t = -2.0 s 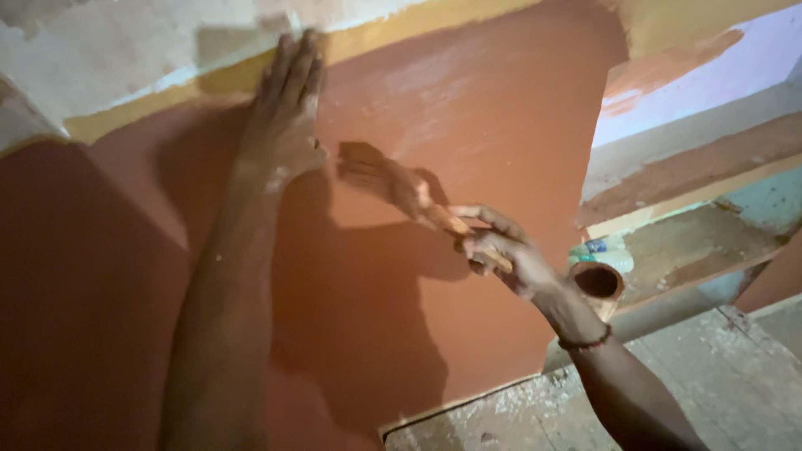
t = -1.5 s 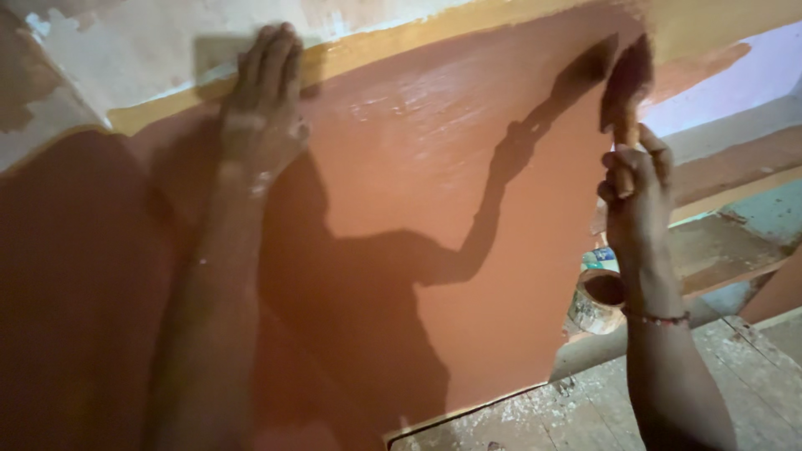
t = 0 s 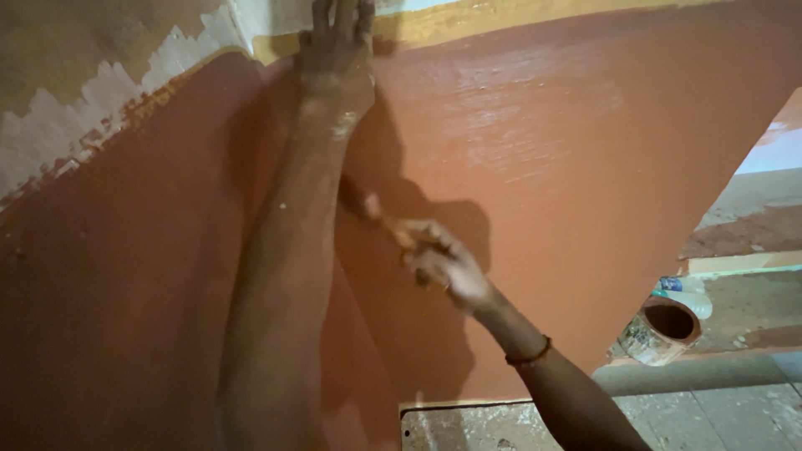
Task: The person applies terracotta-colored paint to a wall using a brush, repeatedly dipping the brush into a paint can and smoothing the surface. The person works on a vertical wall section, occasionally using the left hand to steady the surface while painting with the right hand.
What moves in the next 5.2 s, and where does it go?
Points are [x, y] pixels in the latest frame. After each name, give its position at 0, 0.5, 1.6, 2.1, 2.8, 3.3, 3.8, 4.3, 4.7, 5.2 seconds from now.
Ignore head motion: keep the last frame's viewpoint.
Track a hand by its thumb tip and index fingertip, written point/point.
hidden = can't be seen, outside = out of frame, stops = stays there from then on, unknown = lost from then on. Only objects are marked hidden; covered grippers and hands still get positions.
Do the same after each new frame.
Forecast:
wooden-handled paintbrush: [382, 218] [550, 204] [448, 248] [476, 248] [427, 263] [585, 224] [530, 193] [555, 174] [572, 167] [565, 174]
left hand: [348, 74]/outside [348, 84]/[358, 4] [351, 83]/[350, 34] [358, 71]/[356, 46] [363, 86]/[356, 32] [365, 86]/[362, 21] [362, 75]/[361, 8] [364, 85]/[365, 6] [372, 82]/[367, 1] [410, 149]/[406, 67]
right hand: [426, 253]/[415, 228] [542, 246]/[557, 226] [464, 296]/[466, 275] [498, 285]/[498, 267] [466, 304]/[456, 288] [581, 268]/[587, 258] [562, 234]/[554, 216] [576, 227]/[584, 200] [591, 216]/[594, 190] [602, 227]/[602, 197]

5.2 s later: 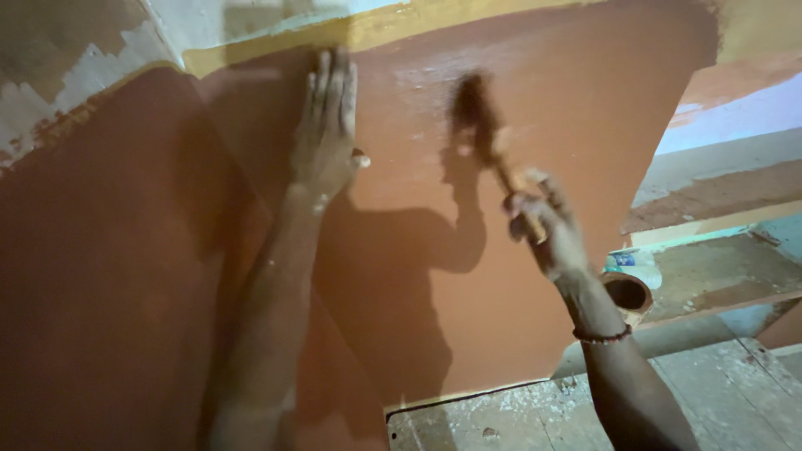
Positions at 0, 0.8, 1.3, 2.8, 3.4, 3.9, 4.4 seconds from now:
wooden-handled paintbrush: [495, 153] [567, 176] [523, 206] [625, 87] [399, 139] [571, 126] [372, 196]
left hand: [357, 141]/[343, 63] [502, 199]/[520, 106] [503, 168]/[556, 135] [369, 139]/[331, 24] [294, 69]/[310, 28] [303, 80]/[320, 45] [299, 93]/[319, 42]
right hand: [530, 197]/[529, 171] [599, 213]/[595, 189] [571, 235]/[545, 202] [615, 119]/[614, 109] [422, 172]/[414, 164] [566, 157]/[563, 156] [400, 238]/[392, 228]

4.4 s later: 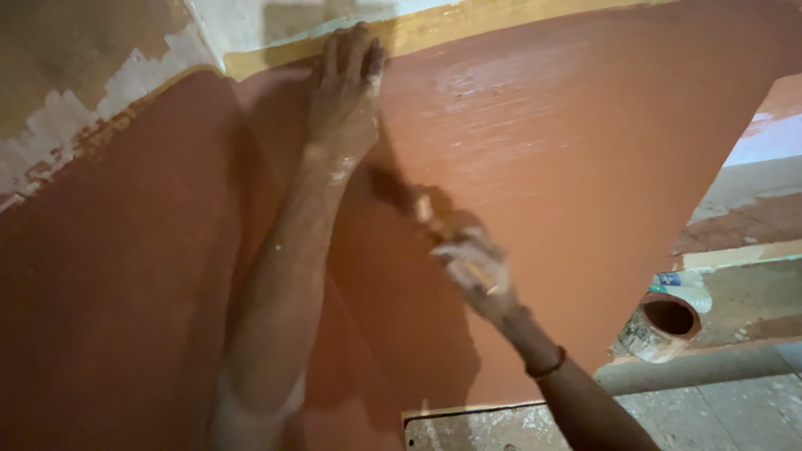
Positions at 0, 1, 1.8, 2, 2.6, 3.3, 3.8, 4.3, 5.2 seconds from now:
wooden-handled paintbrush: [429, 213] [461, 235] [453, 258] [555, 228] [510, 221] [679, 177] [743, 147] [583, 156] [583, 185]
left hand: [355, 101]/[379, 48] [351, 109]/[380, 46] [358, 114]/[382, 47] [361, 112]/[383, 46] [392, 89]/[390, 38] [449, 40]/outside [436, 77]/[454, 0] [448, 61]/outside [452, 69]/outside
right hand: [456, 259]/[449, 248] [483, 276]/[477, 275] [482, 300]/[479, 293] [564, 264]/[562, 259] [542, 263]/[539, 257] [683, 225]/[678, 216] [746, 198]/[734, 196] [620, 198]/[616, 191] [619, 233]/[618, 223]

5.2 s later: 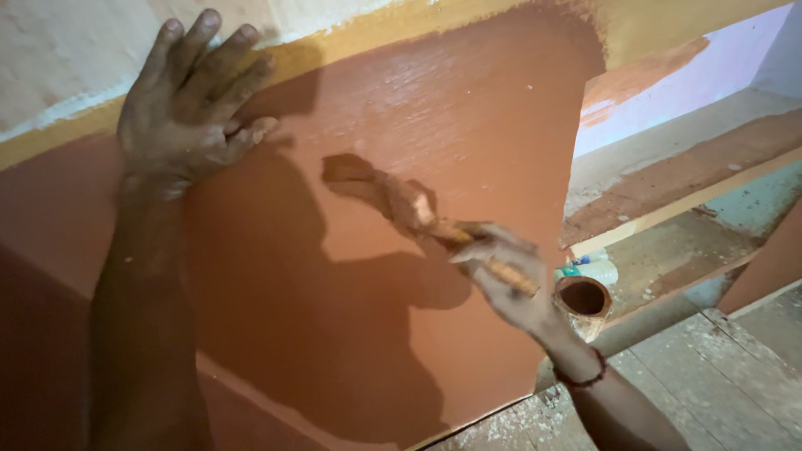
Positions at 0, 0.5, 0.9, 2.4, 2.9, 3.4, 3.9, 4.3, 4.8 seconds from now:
wooden-handled paintbrush: [427, 220] [636, 124] [458, 194] [616, 187] [436, 283] [573, 234] [497, 264] [547, 223] [542, 225]
left hand: [277, 132]/[267, 58] [271, 142]/[256, 65] [275, 127]/[272, 51] [263, 134]/[262, 66] [258, 138]/[256, 67] [261, 136]/[258, 73] [262, 138]/[261, 72] [265, 135]/[264, 68] [269, 132]/[263, 68]
right hand: [470, 257]/[464, 250] [622, 159]/[618, 155] [487, 236]/[476, 231] [604, 220]/[606, 223] [480, 324]/[471, 322] [574, 269]/[573, 266] [518, 302]/[513, 295] [548, 262]/[540, 258] [557, 261]/[551, 258]

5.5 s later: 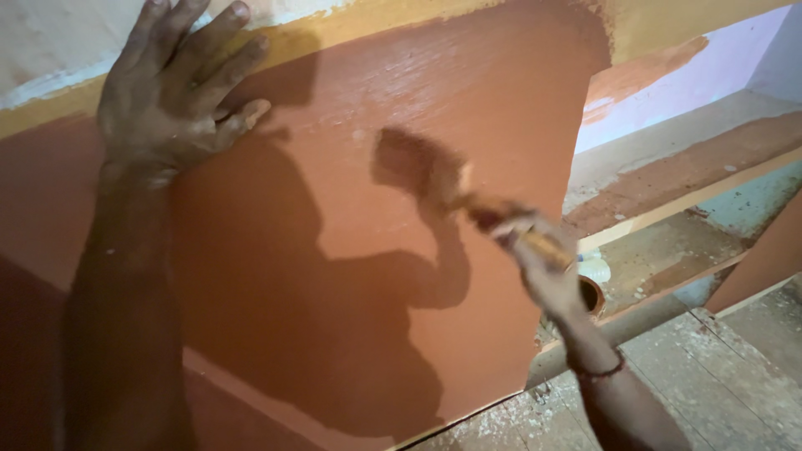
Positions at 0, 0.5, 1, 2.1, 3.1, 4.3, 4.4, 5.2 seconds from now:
wooden-handled paintbrush: [464, 198] [600, 110] [431, 147] [572, 204] [609, 228] [459, 267] [436, 293] [475, 294]
left hand: [261, 112]/[261, 36] [263, 101]/[270, 34] [242, 78]/[257, 39] [241, 87]/[251, 40] [205, 109]/[195, 61] [235, 101]/[242, 59] stops
right hand: [511, 234]/[499, 231] [594, 154]/[589, 150] [478, 191]/[465, 190] [575, 245]/[568, 240] [601, 269]/[596, 270] [487, 314]/[487, 293] [465, 333]/[465, 316] [511, 345]/[505, 326]

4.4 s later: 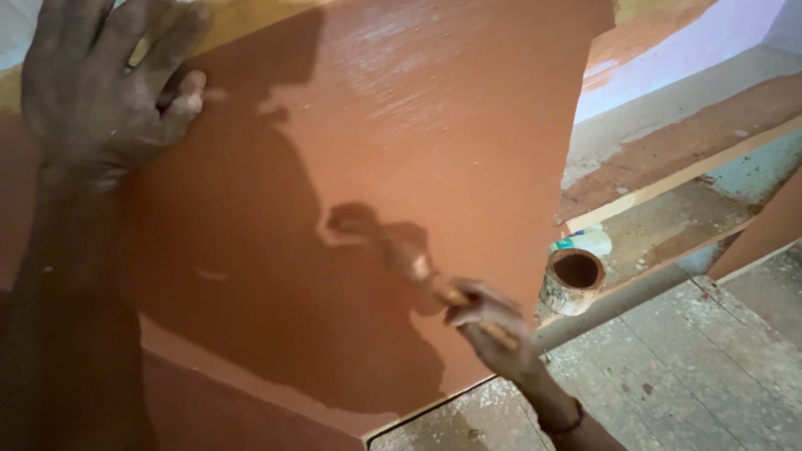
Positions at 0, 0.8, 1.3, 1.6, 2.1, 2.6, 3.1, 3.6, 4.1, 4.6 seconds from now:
wooden-handled paintbrush: [429, 276] [470, 272] [621, 234] [523, 246] [548, 252] [441, 265] [506, 221] [315, 321] [321, 326] [308, 339]
left hand: [186, 71]/[186, 19] [185, 76]/[190, 16] [169, 78]/[174, 19] [164, 78]/[175, 16] [178, 83]/[187, 23] [216, 84]/[211, 30] [248, 134]/[185, 58] [303, 336]/[277, 322] [337, 350]/[359, 329] [324, 376]/[343, 354]
right hand: [460, 316]/[460, 300] [507, 324]/[502, 305] [615, 268]/[608, 269] [534, 293]/[530, 291] [556, 293]/[550, 286] [462, 316]/[463, 319] [509, 268]/[501, 265] [361, 350]/[354, 351] [349, 370]/[345, 366] [362, 374]/[352, 372]

